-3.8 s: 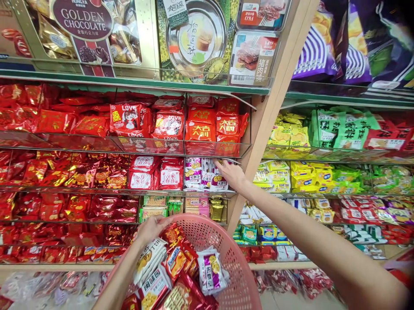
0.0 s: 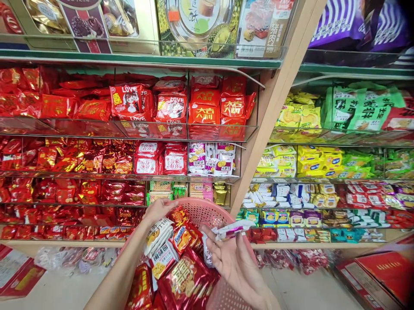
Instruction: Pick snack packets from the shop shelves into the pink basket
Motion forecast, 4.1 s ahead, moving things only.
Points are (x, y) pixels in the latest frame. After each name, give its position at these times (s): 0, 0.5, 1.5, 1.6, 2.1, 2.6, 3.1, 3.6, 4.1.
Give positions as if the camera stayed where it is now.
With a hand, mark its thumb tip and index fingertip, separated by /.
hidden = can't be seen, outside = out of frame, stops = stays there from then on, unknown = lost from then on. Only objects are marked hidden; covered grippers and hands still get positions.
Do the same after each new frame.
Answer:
white and purple snack packet: (233, 229) (227, 224) (222, 218) (221, 220) (223, 229) (222, 231) (228, 220) (227, 224) (227, 234)
left hand: (178, 202)/(171, 211) (177, 203)/(169, 210) (180, 199)/(172, 208) (180, 199)/(173, 208) (180, 200)/(172, 208) (181, 200)/(173, 208) (185, 201)/(177, 207) stops
right hand: (236, 230)/(213, 227) (227, 231)/(224, 230) (230, 219)/(226, 220) (229, 218)/(225, 220) (230, 224)/(224, 221) (229, 230)/(225, 225) (233, 223)/(233, 214) (235, 227)/(231, 217) (235, 232)/(231, 224)

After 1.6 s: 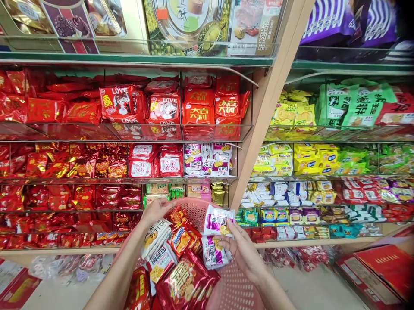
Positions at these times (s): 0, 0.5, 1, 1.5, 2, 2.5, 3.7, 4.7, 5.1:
pink plastic basket: (191, 262) (192, 264) (193, 267) (196, 267) (196, 270) (194, 268) (195, 262) (192, 257) (198, 262)
white and purple snack packet: (219, 221) (221, 231) (220, 233) (225, 222) (224, 226) (225, 237) (222, 242) (225, 244) (226, 243)
left hand: (177, 202)/(170, 211) (177, 202)/(169, 211) (178, 203)/(169, 211) (182, 203)/(174, 210) (184, 201)/(177, 207) (181, 201)/(175, 207) (182, 198)/(172, 207) (183, 199)/(174, 207) (183, 199)/(175, 206)
right hand: (227, 220)/(222, 222) (228, 225)/(222, 223) (226, 232)/(223, 227) (230, 225)/(230, 215) (232, 229)/(229, 218) (233, 234)/(229, 225) (229, 240)/(227, 232) (233, 238)/(229, 230) (234, 238)/(232, 231)

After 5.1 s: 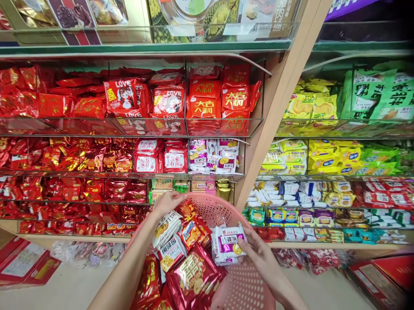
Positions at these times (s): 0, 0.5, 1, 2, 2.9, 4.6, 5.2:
pink plastic basket: (201, 259) (198, 262) (201, 262) (203, 264) (200, 252) (200, 242) (202, 247)
white and purple snack packet: (230, 242) (242, 231) (232, 248) (225, 245) (224, 244) (232, 250) (229, 257)
left hand: (187, 195)/(179, 202) (187, 196)/(181, 201) (188, 196)/(181, 203) (187, 196)/(181, 202) (187, 195)/(179, 203) (196, 196)/(189, 202) (193, 197)/(187, 203)
right hand: (238, 238)/(236, 230) (251, 228)/(247, 219) (231, 233)/(227, 232) (221, 227)/(214, 226) (222, 222)/(220, 218) (233, 228)/(230, 225) (238, 204)/(237, 196)

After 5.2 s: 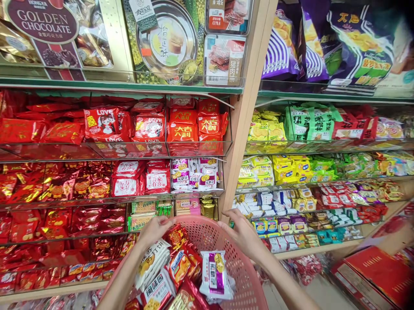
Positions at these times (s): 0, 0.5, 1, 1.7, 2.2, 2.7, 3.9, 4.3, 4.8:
pink plastic basket: (188, 275) (182, 276) (191, 274) (192, 292) (192, 302) (185, 293) (180, 298) (181, 284) (189, 278)
left hand: (177, 219)/(171, 227) (172, 221)/(166, 228) (180, 220)/(173, 227) (171, 229)/(163, 239) (166, 239)/(158, 251) (172, 231)/(164, 242) (176, 236)/(166, 245) (181, 228)/(166, 235) (184, 225)/(170, 231)
right hand: (221, 222)/(220, 213) (215, 234)/(215, 225) (225, 241)/(224, 228) (218, 222)/(215, 210) (215, 230)/(212, 216) (195, 222)/(196, 227) (197, 236)/(202, 248) (193, 229)/(198, 240) (196, 223)/(199, 230)

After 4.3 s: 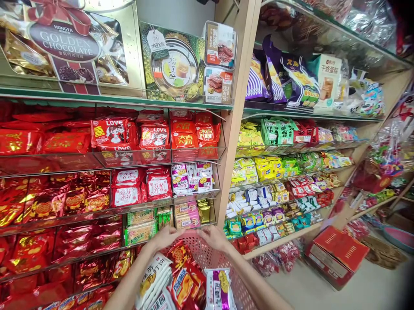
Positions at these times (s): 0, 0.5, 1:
pink plastic basket: (193, 282) (199, 276) (206, 274)
right hand: (196, 229)/(201, 240) (198, 223)/(200, 231) (201, 221)/(202, 228)

